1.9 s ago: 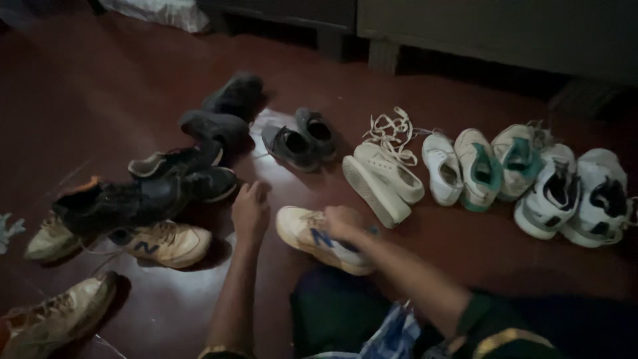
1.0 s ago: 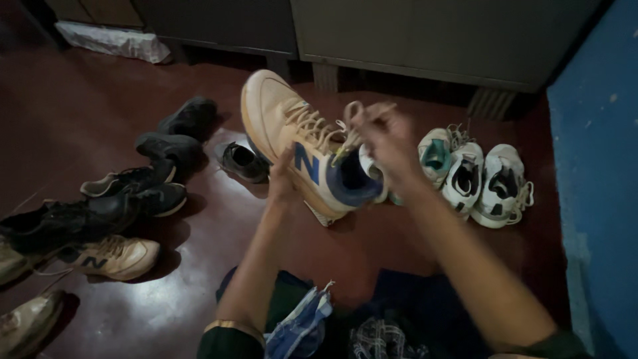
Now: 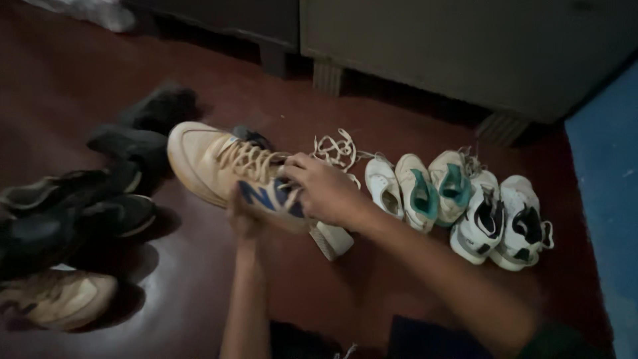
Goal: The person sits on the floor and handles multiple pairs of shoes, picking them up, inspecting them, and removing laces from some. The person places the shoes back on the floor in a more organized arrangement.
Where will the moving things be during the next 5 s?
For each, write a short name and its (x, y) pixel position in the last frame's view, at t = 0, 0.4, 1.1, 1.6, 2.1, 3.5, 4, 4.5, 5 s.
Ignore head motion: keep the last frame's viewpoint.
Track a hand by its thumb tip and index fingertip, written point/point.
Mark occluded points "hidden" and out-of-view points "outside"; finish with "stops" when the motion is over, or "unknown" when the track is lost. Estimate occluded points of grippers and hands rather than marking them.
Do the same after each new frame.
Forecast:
cream sneaker with blue N logo: (244, 177) (246, 179) (249, 184) (251, 182) (265, 183) (246, 164) (246, 159) (237, 157) (223, 164)
left hand: (233, 184)/(246, 163) (220, 177)/(235, 161) (221, 174)/(238, 162) (241, 175)/(235, 167) (241, 173)/(235, 170) (237, 173)/(221, 162) (234, 169)/(219, 156) (234, 170)/(215, 161) (211, 174)/(198, 164)
right hand: (291, 189)/(282, 176) (270, 185)/(264, 185) (263, 155)/(261, 149) (239, 156)/(242, 155) (291, 140)/(291, 114) (267, 178)/(268, 170) (271, 160)/(275, 157) (276, 179)/(283, 167) (260, 182)/(254, 170)

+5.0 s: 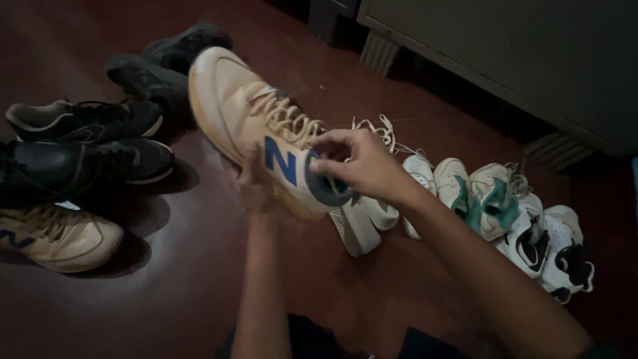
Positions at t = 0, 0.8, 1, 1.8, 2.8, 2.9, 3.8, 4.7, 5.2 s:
cream sneaker with blue N logo: (269, 134) (288, 142) (296, 139) (298, 142) (285, 142) (287, 144) (286, 140) (260, 138) (263, 142)
left hand: (253, 142)/(236, 126) (264, 139)/(272, 119) (267, 139)/(273, 120) (276, 142)/(265, 126) (252, 141)/(270, 120) (256, 138)/(264, 119) (263, 139)/(247, 125) (239, 139)/(229, 124) (234, 141)/(230, 121)
right hand: (313, 167)/(306, 149) (302, 160)/(305, 157) (313, 151)/(314, 149) (333, 174)/(332, 161) (377, 90)/(369, 107) (348, 120)/(351, 110) (332, 153)/(332, 142) (338, 164)/(344, 170) (330, 149)/(338, 108)

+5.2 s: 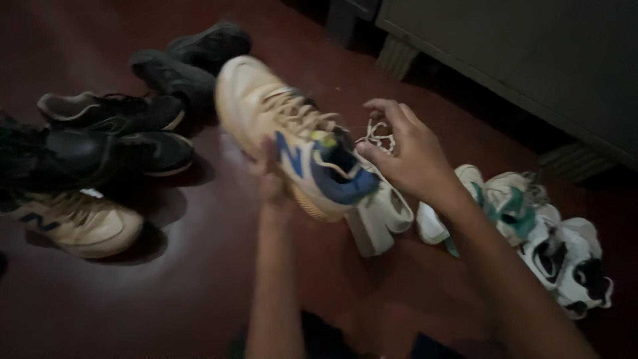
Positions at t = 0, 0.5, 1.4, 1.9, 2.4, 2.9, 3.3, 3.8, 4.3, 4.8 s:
cream sneaker with blue N logo: (292, 140) (306, 168) (211, 212) (208, 210) (214, 205) (212, 203) (209, 202) (214, 206) (207, 222) (207, 222)
cream sneaker with orange lining: hidden outside outside outside outside outside outside outside (0, 225) (594, 190)
left hand: (265, 138)/(260, 118) (261, 148)/(255, 155) (180, 230)/(179, 212) (163, 228)/(150, 215) (168, 229)/(156, 212) (81, 236)/(70, 226) outside outside (107, 241)/(109, 239) (454, 233)/(432, 186)
right hand: (362, 149)/(371, 109) (347, 182)/(343, 175) (205, 227)/(192, 217) (194, 270)/(173, 233) (206, 263)/(180, 223) (199, 267)/(176, 224) (196, 270)/(171, 226) (197, 275)/(177, 230) (207, 279)/(220, 199) (426, 210)/(495, 143)

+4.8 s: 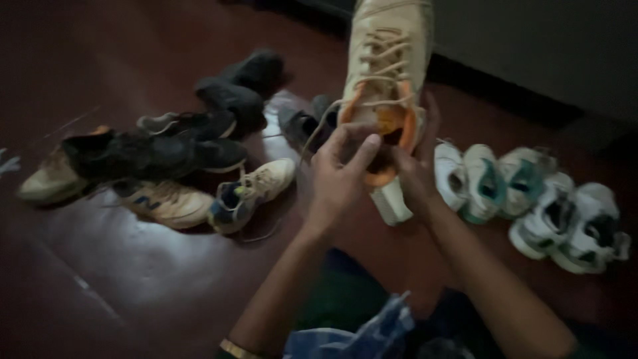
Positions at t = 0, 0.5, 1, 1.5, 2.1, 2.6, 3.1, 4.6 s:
cream sneaker with orange lining: (385, 85) (514, 87) (504, 100) (419, 74) (375, 94) (379, 99) (364, 102) hidden
left hand: (380, 137)/(378, 123) (407, 133)/(414, 123) (366, 105)/(413, 91) (333, 115)/(371, 101) (301, 144)/(332, 124) (292, 150)/(329, 123) (300, 145)/(333, 127) outside
right hand: (386, 146)/(426, 99) (424, 157)/(467, 106) (413, 160)/(437, 121) (376, 144)/(380, 130) (347, 158)/(357, 158) (386, 140)/(382, 151) (338, 155)/(341, 147) (570, 36)/outside

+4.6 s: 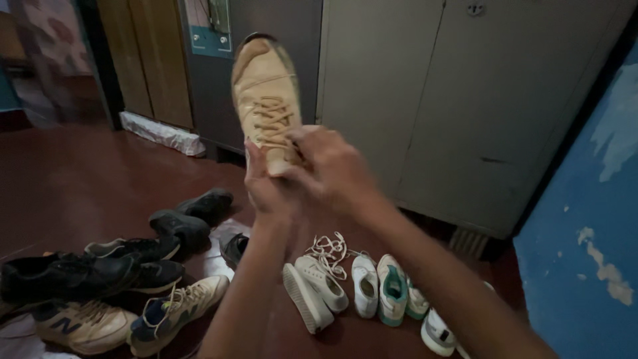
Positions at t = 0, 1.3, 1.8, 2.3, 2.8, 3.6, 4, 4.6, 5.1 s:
cream sneaker with orange lining: (269, 112) (252, 167) (303, 148) (339, 153) (359, 155) (381, 154) (376, 175) (335, 166) (331, 180)
left hand: (244, 146)/(271, 126) (250, 163)/(270, 178) (285, 159)/(313, 157) (306, 166)/(342, 166) (329, 175)/(365, 173) (332, 174)/(377, 171) (337, 176)/(374, 180) (328, 178)/(349, 202) (306, 181)/(338, 183)
right hand: (290, 168)/(293, 137) (318, 175)/(332, 194) (328, 180)/(334, 165) (344, 181)/(344, 188) (355, 184)/(360, 176) (372, 174)/(377, 170) (371, 175)/(369, 188) (353, 185)/(355, 195) (359, 184)/(352, 190)

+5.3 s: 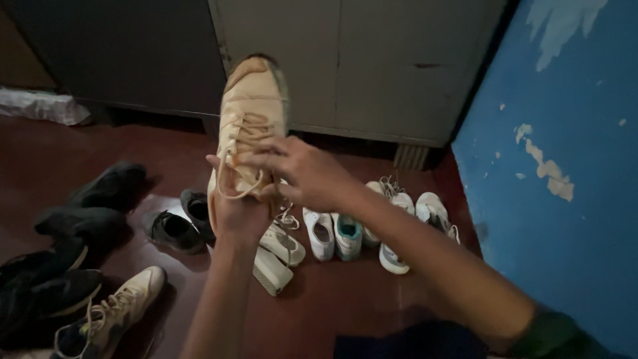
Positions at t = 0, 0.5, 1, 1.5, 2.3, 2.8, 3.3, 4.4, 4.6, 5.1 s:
cream sneaker with orange lining: (249, 135) (232, 131) (257, 112) (237, 86) (284, 82) (293, 66) (297, 71) (283, 82) (288, 75) (299, 81)
left hand: (206, 158)/(251, 142) (207, 148)/(248, 141) (211, 137)/(258, 116) (212, 111)/(255, 114) (243, 82)/(296, 88) (312, 129)/(309, 99) (317, 141)/(315, 114) (284, 125)/(296, 120) (290, 116)/(297, 107) (306, 114)/(322, 111)
right hand: (263, 183)/(257, 157) (260, 153)/(255, 156) (283, 164)/(268, 146) (271, 160)/(274, 163) (332, 122)/(337, 113) (341, 82)/(334, 89) (327, 105)/(326, 125) (320, 142)/(337, 138) (332, 132)/(347, 118) (356, 128)/(362, 130)

